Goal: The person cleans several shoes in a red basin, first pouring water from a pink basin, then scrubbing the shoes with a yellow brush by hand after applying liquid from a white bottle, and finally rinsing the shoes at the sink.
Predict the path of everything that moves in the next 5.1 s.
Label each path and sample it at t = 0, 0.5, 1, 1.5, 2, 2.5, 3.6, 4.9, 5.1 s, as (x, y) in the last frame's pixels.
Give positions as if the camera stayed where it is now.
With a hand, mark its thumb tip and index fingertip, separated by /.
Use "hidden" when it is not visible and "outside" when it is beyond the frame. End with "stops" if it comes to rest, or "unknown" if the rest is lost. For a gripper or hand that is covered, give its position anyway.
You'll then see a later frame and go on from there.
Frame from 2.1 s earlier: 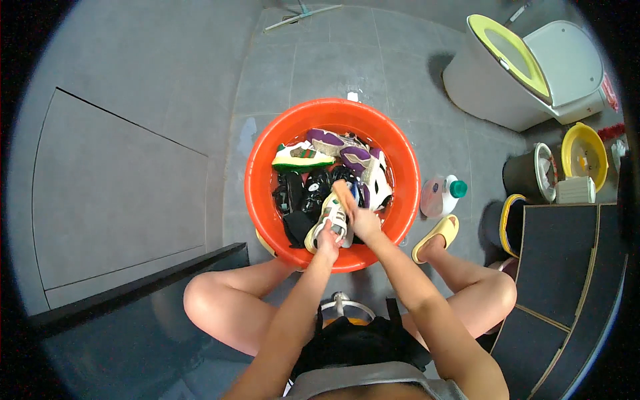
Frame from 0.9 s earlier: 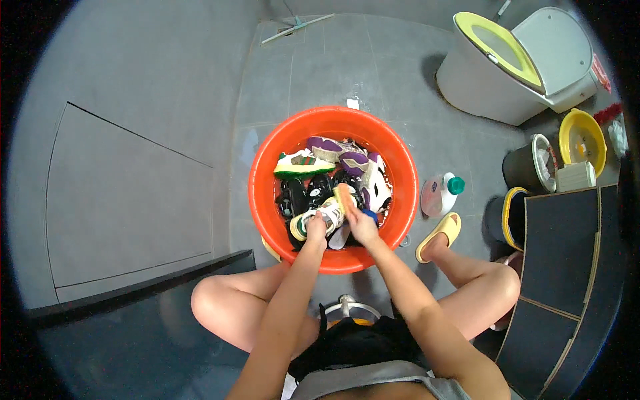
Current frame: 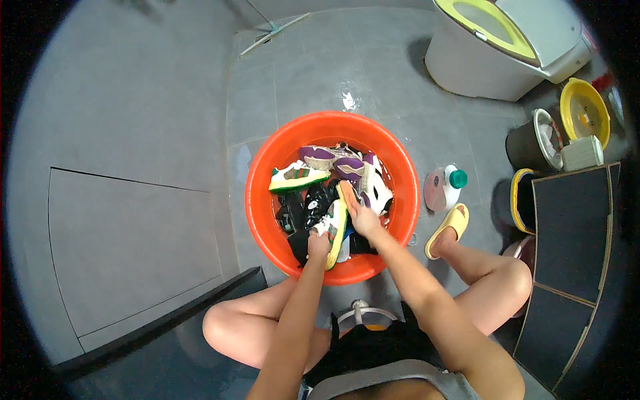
white sneaker with green sole: (332, 230) (352, 227) (346, 223) (342, 222) (337, 225) (337, 222) (332, 222) (348, 214) (346, 206)
yellow scrub brush with orange handle: (352, 202) (368, 206) (359, 241) (347, 230) (350, 207) (348, 217) (331, 235) (384, 234) (359, 236)
left hand: (321, 232)/(317, 232) (354, 254)/(344, 248) (346, 238)/(350, 238) (332, 236)/(340, 229) (326, 238)/(335, 230) (322, 235)/(331, 226) (319, 237)/(329, 231) (347, 219)/(344, 224) (351, 236)/(346, 231)
right hand: (350, 207)/(351, 204) (367, 212)/(367, 203) (363, 256)/(364, 244) (352, 248)/(351, 232) (351, 217)/(353, 211) (350, 228)/(350, 219) (336, 244)/(337, 241) (383, 242)/(385, 230) (362, 246)/(364, 233)

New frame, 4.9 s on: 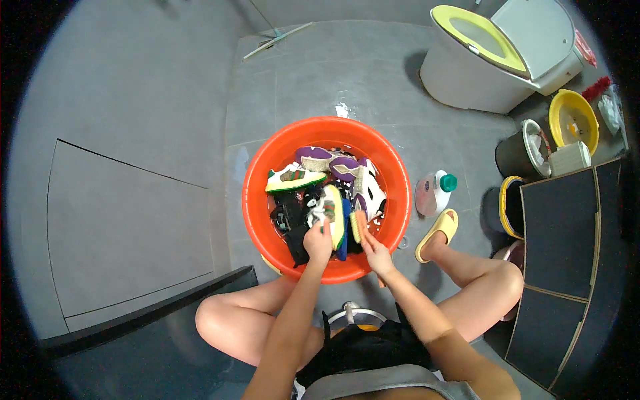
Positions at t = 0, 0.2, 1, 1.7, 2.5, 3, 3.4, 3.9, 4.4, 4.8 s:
yellow scrub brush with orange handle: (364, 235) (339, 237) (350, 220) (333, 198) (348, 204) (355, 198) (367, 191) (336, 213) (370, 226) (375, 205)
left hand: (327, 220)/(324, 226) (332, 238)/(326, 234) (327, 222)/(328, 220) (324, 221)/(323, 221) (334, 221)/(339, 221) (340, 219)/(337, 224) (340, 218)/(336, 224) (321, 214)/(320, 219) (331, 233)/(325, 223) (322, 225)/(325, 227)
right hand: (364, 242)/(365, 231) (343, 247)/(345, 235) (350, 231)/(352, 218) (333, 205)/(331, 193) (351, 215)/(349, 202) (356, 209)/(357, 199) (363, 200)/(366, 194) (336, 227)/(339, 219) (366, 230)/(369, 219) (370, 211)/(374, 202)

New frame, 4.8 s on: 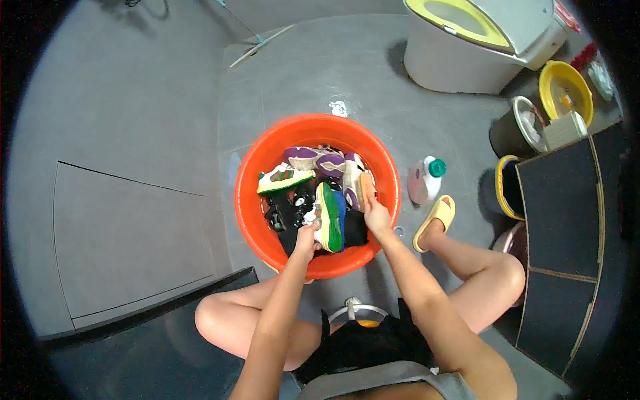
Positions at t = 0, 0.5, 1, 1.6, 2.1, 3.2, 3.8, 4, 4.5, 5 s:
white sneaker with green sole: (326, 216) (319, 197) (336, 196) (405, 226) (398, 168) (391, 140) stops
yellow scrub brush with orange handle: (369, 197) (367, 201) (385, 216) (433, 233) (431, 182) (410, 187) stops
translucent pink basin: (514, 244) (514, 244) (514, 244) (514, 244) (514, 244) (514, 244) (519, 268) (526, 268) (610, 232) hidden
left hand: (318, 220)/(321, 223) (335, 215)/(297, 199) (331, 205)/(335, 202) (415, 234)/(413, 224) (407, 184)/(409, 178) (454, 261)/(458, 256) (472, 258)/(468, 255) (492, 264)/(475, 256) (481, 232)/(478, 209) unknown
right hand: (365, 203)/(370, 195) (365, 212)/(370, 198) (386, 222)/(379, 225) (427, 234)/(427, 234) (427, 184)/(426, 180) (464, 264)/(467, 262) (485, 262)/(494, 261) (486, 279)/(493, 276) (546, 321)/(567, 315) unknown

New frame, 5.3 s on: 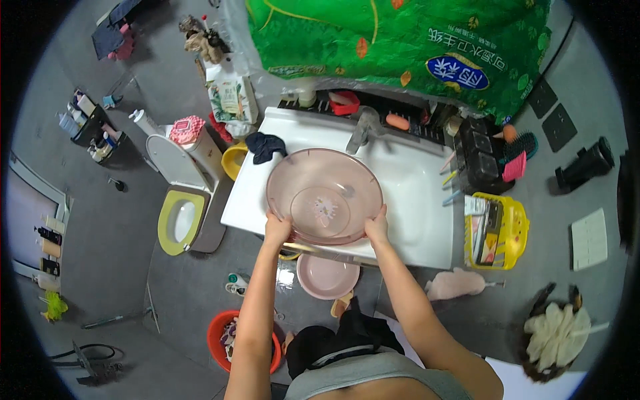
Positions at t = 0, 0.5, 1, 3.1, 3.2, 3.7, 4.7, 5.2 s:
translucent pink basin: (324, 197) (344, 187) (343, 185) (322, 179) stops
left hand: (289, 217)/(274, 209) (307, 208)/(293, 199) (308, 208)/(294, 199) (319, 200)/(315, 192) (315, 198)/(308, 191) (323, 195)/(317, 188) stops
right hand: (367, 220)/(386, 205) (377, 142)/(371, 148) (374, 122)/(374, 128) (380, 145)/(376, 146) (380, 123)/(372, 127) stops

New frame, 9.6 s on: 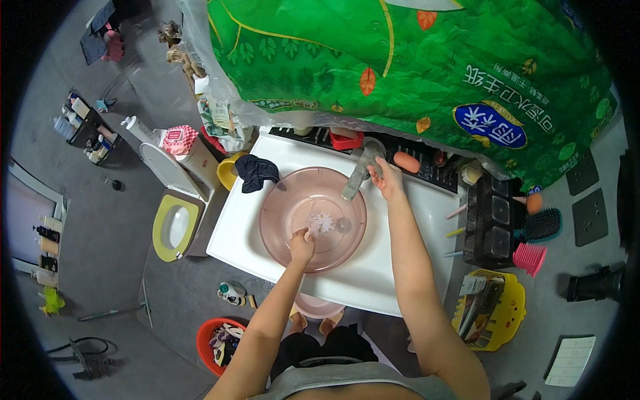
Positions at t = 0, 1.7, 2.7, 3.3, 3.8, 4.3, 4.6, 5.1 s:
yellow scrub brush with orange handle: (252, 302) (252, 302) (252, 302) (252, 302) (252, 302) (256, 306) (257, 307) (248, 346)
right hand: (378, 157)/(375, 163) (374, 153)/(376, 161) (291, 285)/(287, 281) (269, 330)/(266, 330) (269, 335)/(268, 335) (265, 312)/(267, 309) (267, 311)/(268, 311) (258, 345)/(254, 341)

